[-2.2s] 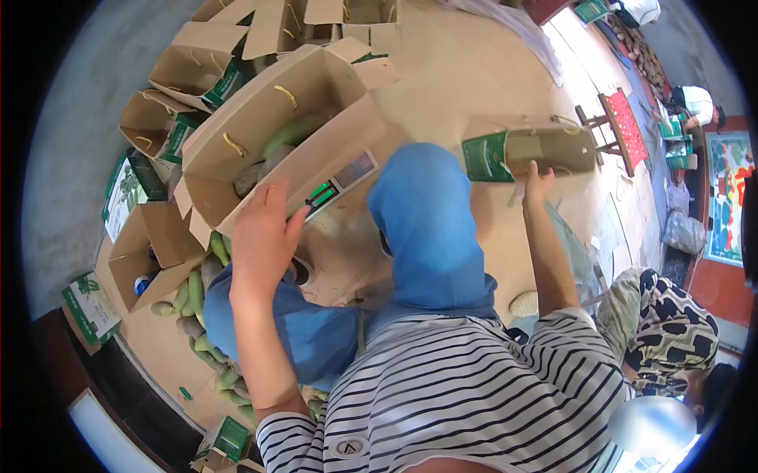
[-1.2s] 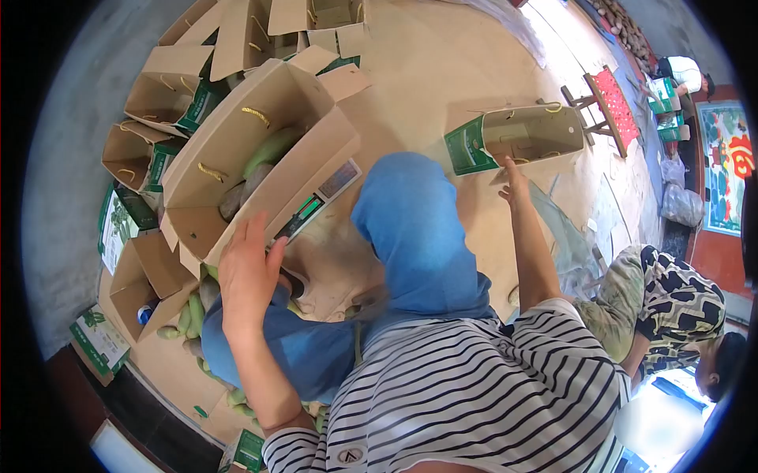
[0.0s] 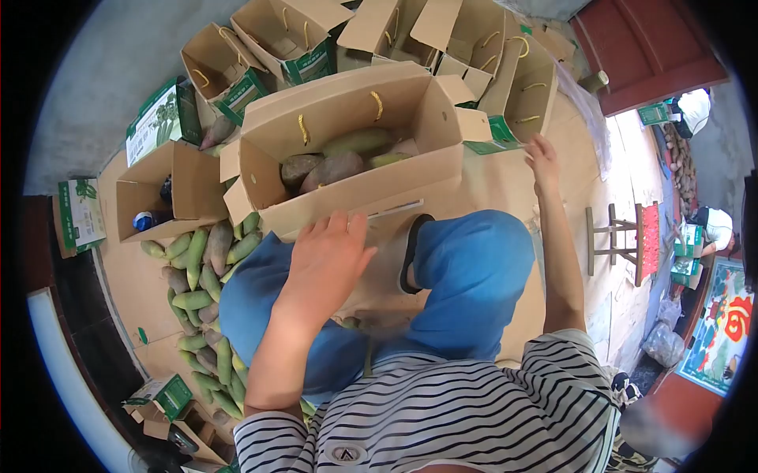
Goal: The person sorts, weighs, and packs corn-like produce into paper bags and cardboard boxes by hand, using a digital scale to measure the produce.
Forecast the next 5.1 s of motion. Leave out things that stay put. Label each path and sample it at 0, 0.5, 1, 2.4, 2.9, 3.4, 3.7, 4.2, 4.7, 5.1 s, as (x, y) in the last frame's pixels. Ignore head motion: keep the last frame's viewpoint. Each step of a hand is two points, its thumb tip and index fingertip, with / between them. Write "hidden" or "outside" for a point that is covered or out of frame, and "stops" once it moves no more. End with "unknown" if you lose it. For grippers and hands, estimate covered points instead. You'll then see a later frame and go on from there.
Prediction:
open-flapped cardboard box of radishes: (349, 148) (349, 148) (349, 148) (352, 139) (329, 141) (338, 137) (345, 138) (347, 134) stops
green radish: hidden hidden hidden hidden hidden hidden (259, 317) (327, 120) (360, 134) (360, 134)
green radish: hidden hidden hidden hidden hidden hidden hidden (223, 358) (261, 333) (260, 334)
left hand: (364, 252)/(359, 220) (355, 260)/(343, 232) (360, 255)/(348, 220) (256, 277)/(240, 270) (273, 296)/(259, 297) (225, 308)/(233, 316) (248, 321)/(250, 315) (249, 215)/(218, 189) (294, 333)/(286, 322) (281, 330)/(276, 318)
right hand: (527, 144)/(533, 133) (499, 127)/(503, 113) (513, 135)/(518, 134) (363, 184)/(364, 179) (352, 185)/(344, 173) (356, 186)/(349, 170) (361, 182)/(360, 172) stops

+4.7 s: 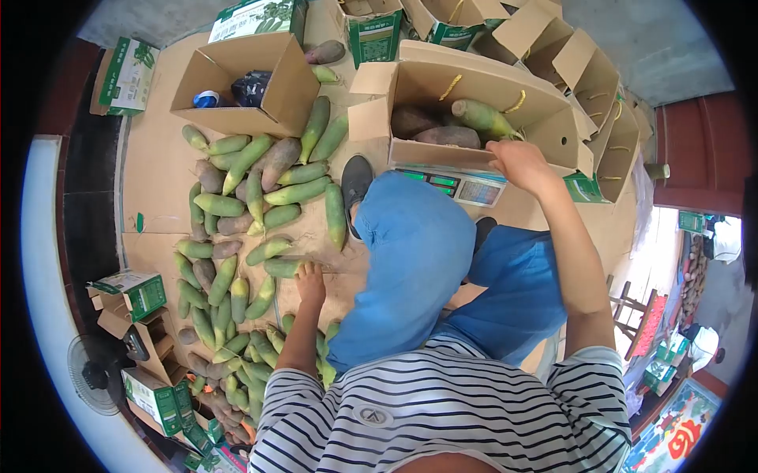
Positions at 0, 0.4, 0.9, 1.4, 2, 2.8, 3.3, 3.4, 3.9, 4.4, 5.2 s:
open-flapped cardboard box of radishes: (480, 116) (480, 111) (486, 121) (484, 119) (467, 121) (492, 122) (483, 124) (482, 123) (490, 126) (496, 142) (489, 129)
green radish: (284, 267) (281, 267) (319, 245) (459, 115) (427, 119) (427, 119) (427, 119) (427, 119) (470, 128) stops
green radish with a dark end: (336, 216) (336, 216) (336, 216) (336, 213) (336, 210) (354, 120) (503, 133) stops
left hand: (320, 280)/(317, 266) (306, 272)/(305, 258) (334, 255)/(313, 240) (398, 154)/(364, 127) (348, 235)/(330, 231) (365, 195)/(344, 161) (457, 143)/(437, 125) (452, 139)/(440, 121) (469, 120)/(464, 109) (469, 241)/(466, 212) (521, 219)/(525, 191)
right hand: (494, 162)/(497, 155) (494, 162)/(497, 155) (497, 164)/(500, 161) (496, 164)/(498, 158) (490, 168)/(489, 157) (498, 167)/(500, 160) (495, 170)/(500, 162) (499, 172)/(499, 168) (501, 169)/(508, 164) (536, 148)/(545, 150) (525, 148)/(529, 137)

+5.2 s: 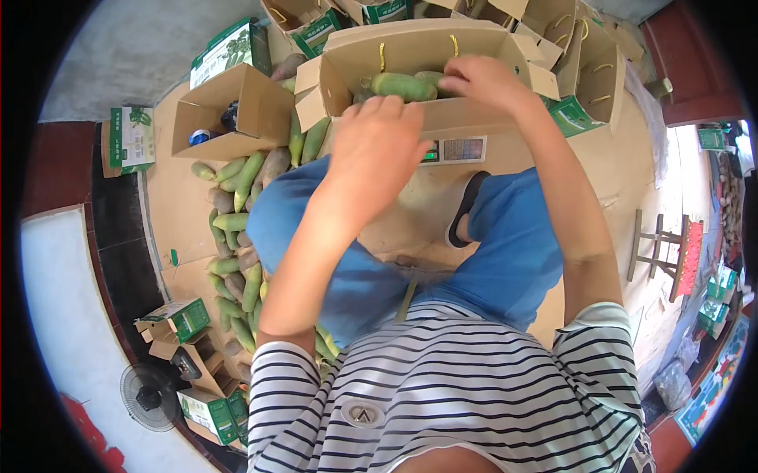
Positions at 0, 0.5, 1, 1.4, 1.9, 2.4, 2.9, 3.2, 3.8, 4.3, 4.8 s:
green-printed cardboard box with yellow handles: (590, 80) (590, 80) (590, 80) (590, 80) (590, 80) (590, 80) (573, 160) (569, 174) (460, 79) (410, 61) (388, 71)
open-flapped cardboard box of radishes: (420, 80) (422, 82) (508, 117) (596, 272) (600, 295) (601, 286) stops
left hand: (423, 144)/(415, 115) (412, 117)/(409, 107) (490, 135)/(490, 134) (627, 255)/(627, 255) (529, 148)/(529, 133) (446, 153)/(442, 136) (441, 163)/(436, 143) (437, 162)/(430, 144) (416, 166)/(409, 148) (411, 158)/(411, 150) (428, 152)/(434, 136)
right hand: (448, 83)/(453, 72) (451, 40)/(451, 34) (562, 116)/(564, 107) (605, 306)/(603, 312) (613, 323)/(617, 326) (582, 114)/(587, 105) (579, 221)/(580, 216) (553, 178)/(563, 172) (494, 119)/(499, 109) (428, 101)/(428, 91) (422, 97)/(410, 73)

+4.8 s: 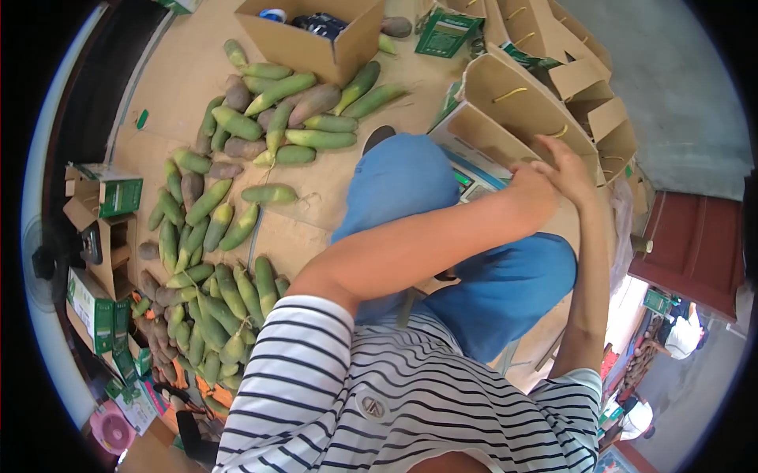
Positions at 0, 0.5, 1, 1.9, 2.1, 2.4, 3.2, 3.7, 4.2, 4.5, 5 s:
green-printed cardboard box with yellow handles: (518, 118) (459, 133) (459, 133) (530, 127) (532, 128) (554, 146) (505, 134) (496, 133) (493, 133) (509, 133) (535, 133)
green radish: hidden hidden hidden (289, 225) (345, 112) (532, 73) hidden hidden hidden hidden (566, 180)
green radish: (267, 286) (267, 286) (267, 286) (267, 286) (267, 286) (267, 286) (267, 286) (227, 285) (236, 283) (292, 232) (537, 118)
left hand: (528, 209)/(535, 199) (570, 189)/(571, 170) (324, 156)/(314, 149) (299, 234)/(282, 219) (373, 142)/(341, 93) (552, 111)/(554, 62) (278, 301)/(268, 292) (246, 300)/(229, 302) (257, 287)/(245, 300) (294, 245)/(295, 252) (508, 135)/(499, 94)
right hand: (538, 163)/(541, 139) (536, 146)/(528, 129) (394, 181)/(385, 162) (521, 155)/(522, 146) (522, 158)/(520, 157) (520, 158)/(517, 154) (519, 162)/(518, 145) (513, 156)/(514, 138) (513, 157)/(515, 142) (514, 160)/(513, 145) (516, 164)/(516, 155)

